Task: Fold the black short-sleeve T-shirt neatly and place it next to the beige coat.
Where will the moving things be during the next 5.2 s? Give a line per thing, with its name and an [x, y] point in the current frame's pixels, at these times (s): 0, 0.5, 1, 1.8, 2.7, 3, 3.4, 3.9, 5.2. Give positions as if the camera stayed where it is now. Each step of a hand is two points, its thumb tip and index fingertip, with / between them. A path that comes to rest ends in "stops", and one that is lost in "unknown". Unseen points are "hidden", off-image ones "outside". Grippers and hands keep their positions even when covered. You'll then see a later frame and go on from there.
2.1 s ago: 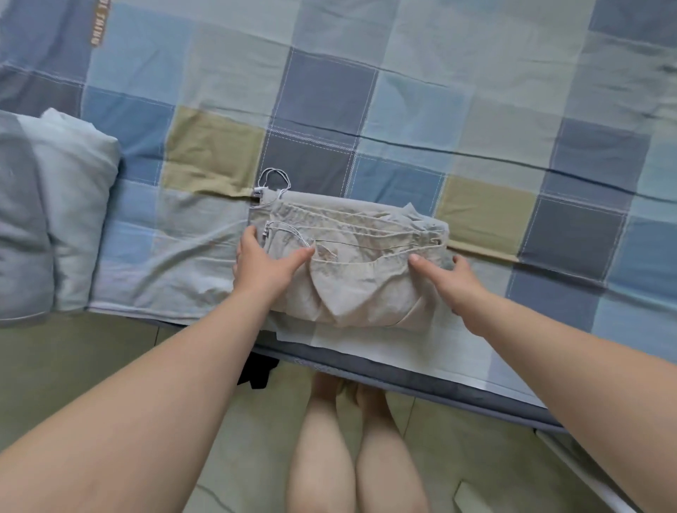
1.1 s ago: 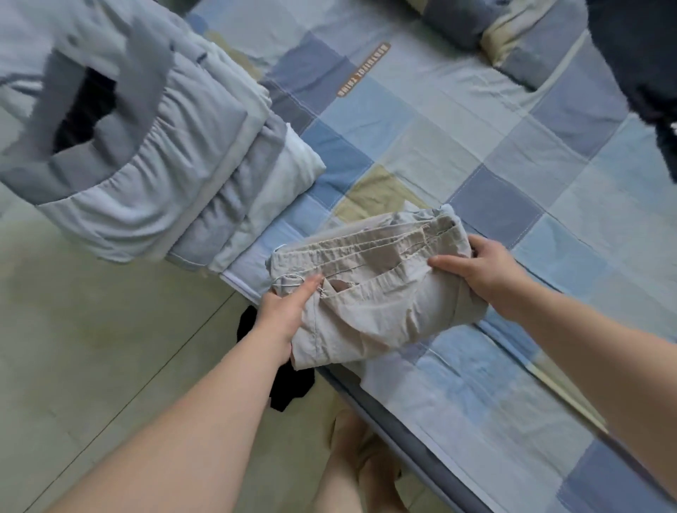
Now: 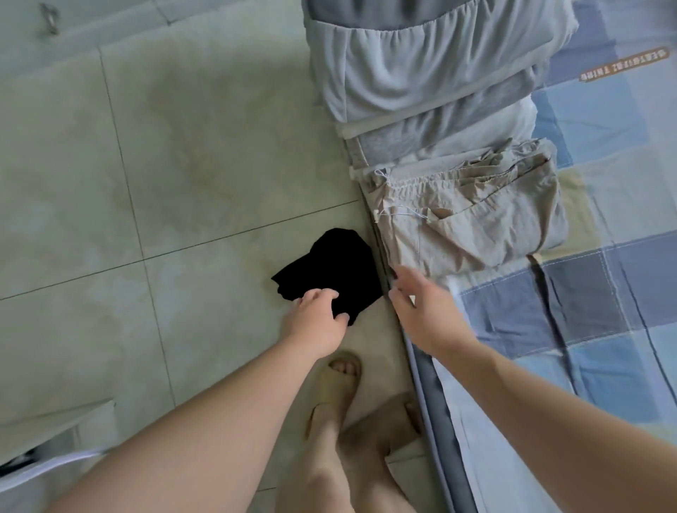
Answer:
black long-sleeve T-shirt with white letters: [333, 270] [333, 270] [321, 276] hidden hidden outside outside outside hidden
left hand: [346, 310]/[337, 290] [286, 307]/[277, 275] [302, 278]/[301, 280] unknown
right hand: [393, 289]/[391, 266] [317, 303]/[338, 271] [331, 286]/[328, 290] unknown

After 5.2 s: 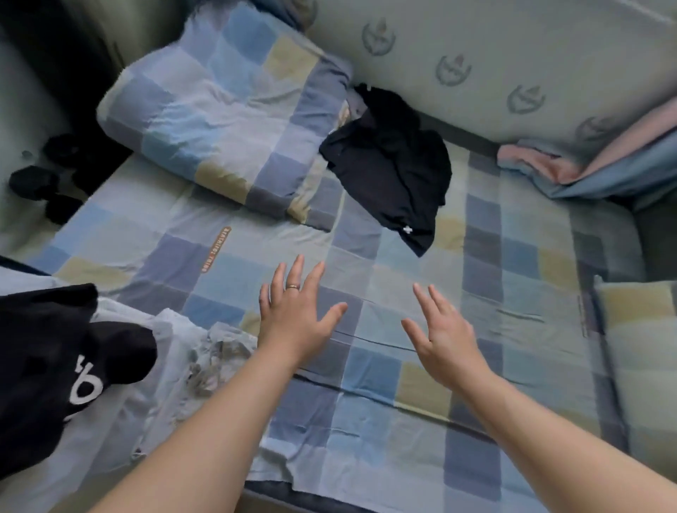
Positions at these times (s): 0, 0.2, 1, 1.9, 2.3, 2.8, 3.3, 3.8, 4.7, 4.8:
black short-sleeve T-shirt with leaf print: [391, 167] [391, 167] [391, 167] [403, 207] [449, 291] [624, 257] outside outside outside outside
left hand: [343, 299]/[321, 258] [383, 312]/[374, 276] [386, 225]/[387, 207] [384, 246]/[386, 254] [582, 151]/[571, 183] unknown
right hand: [406, 317]/[416, 283] [438, 311]/[446, 285] [409, 240]/[421, 226] [447, 270]/[433, 260] outside unknown

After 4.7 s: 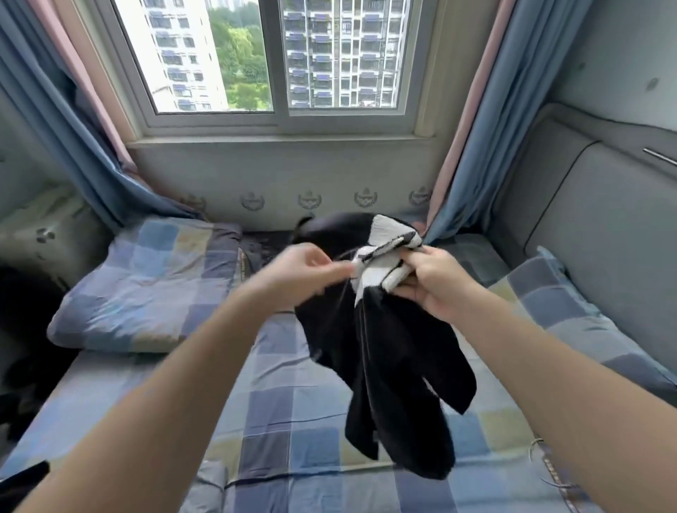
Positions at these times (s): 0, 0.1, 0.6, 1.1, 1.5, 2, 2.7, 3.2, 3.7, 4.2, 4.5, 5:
black short-sleeve T-shirt with leaf print: [386, 338] [410, 348] [361, 341] [335, 349] [402, 346] [368, 351] [338, 343] [369, 344] [355, 362] [365, 423] [346, 406] [350, 377]
left hand: [356, 269]/[324, 284] [395, 335]/[382, 322] [354, 232]/[368, 235] [290, 225]/[288, 232] [370, 309]/[370, 297] [383, 233]/[384, 244] [329, 258]/[318, 228] [257, 250]/[278, 244] [277, 317]/[280, 303] [236, 278]/[245, 276] [271, 257]/[269, 273] [319, 301]/[284, 295]
right hand: [397, 249]/[386, 251] [402, 240]/[388, 240] [393, 277]/[416, 248] [380, 272]/[367, 278] [399, 227]/[387, 240] [368, 323]/[385, 302] [370, 227]/[366, 229] [432, 231]/[418, 235] [425, 267]/[419, 273] [428, 307]/[406, 303] [372, 330]/[375, 340] [414, 257]/[424, 263]

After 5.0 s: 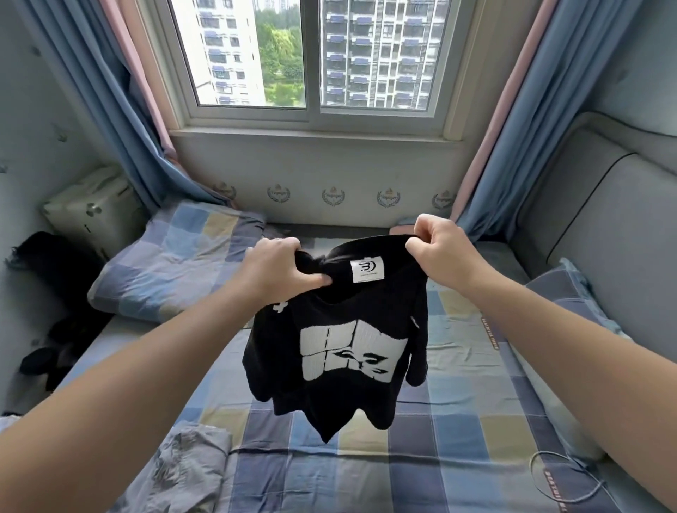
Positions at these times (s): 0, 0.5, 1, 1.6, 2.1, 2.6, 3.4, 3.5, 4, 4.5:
black short-sleeve T-shirt with leaf print: [344, 338] [364, 360] [356, 380] [339, 385] [328, 353] [322, 378] [327, 397] [327, 397] [315, 409] [317, 413]
left hand: [325, 274]/[294, 265] [289, 275]/[301, 280] [277, 302]/[269, 297] [263, 298]/[259, 296] [270, 277]/[270, 280] [305, 344]/[296, 326] [274, 475]/[278, 456] [273, 469]/[277, 458] [219, 499]/[221, 493] [233, 502]/[240, 498]
right hand: [414, 240]/[423, 245] [445, 254]/[448, 268] [456, 304]/[453, 301] [455, 280]/[452, 291] [392, 275]/[394, 282] [344, 346]/[357, 325] [390, 466]/[386, 457] [388, 456]/[387, 456] [403, 507]/[402, 494] outside/[402, 508]

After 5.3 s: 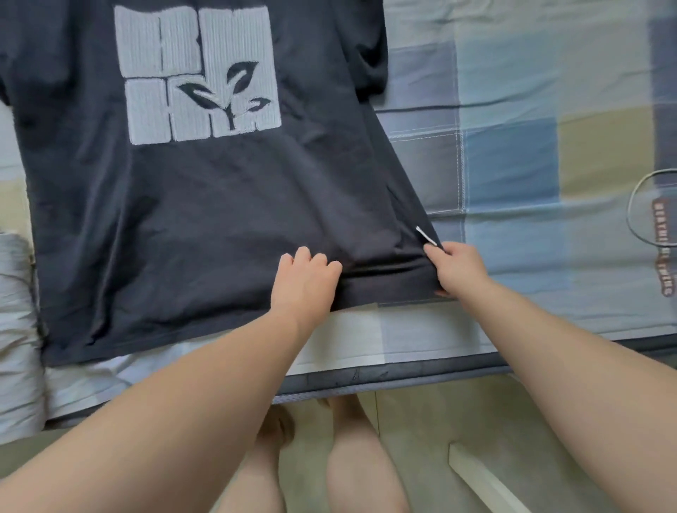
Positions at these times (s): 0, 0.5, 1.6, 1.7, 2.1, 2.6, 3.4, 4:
black short-sleeve T-shirt with leaf print: [217, 159] [206, 140] [258, 106] [257, 107] [230, 108] [167, 107] [137, 95] [143, 91]
left hand: [315, 279]/[325, 276] [284, 188]/[284, 161] [368, 72]/[358, 28] [368, 71]/[356, 27] [311, 66]/[306, 29] outside outside outside
right hand: [423, 243]/[424, 263] [377, 119]/[395, 93] [446, 7]/[449, 14] [439, 19]/[435, 27] outside [74, 49]/outside [76, 61]/[61, 6] [80, 64]/[62, 8]

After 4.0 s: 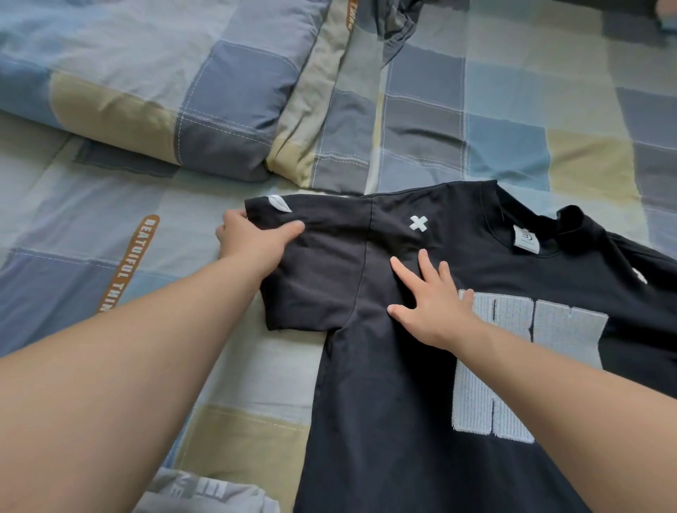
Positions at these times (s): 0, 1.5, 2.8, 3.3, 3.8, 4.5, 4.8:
black short-sleeve T-shirt with leaf print: [471, 370] [547, 385] [514, 420] [523, 457] [548, 504] outside hidden
left hand: [302, 222]/[253, 219] outside [579, 374]/[563, 330] outside outside outside unknown
right hand: [390, 305]/[392, 255] outside [617, 379]/[623, 335] outside outside outside unknown

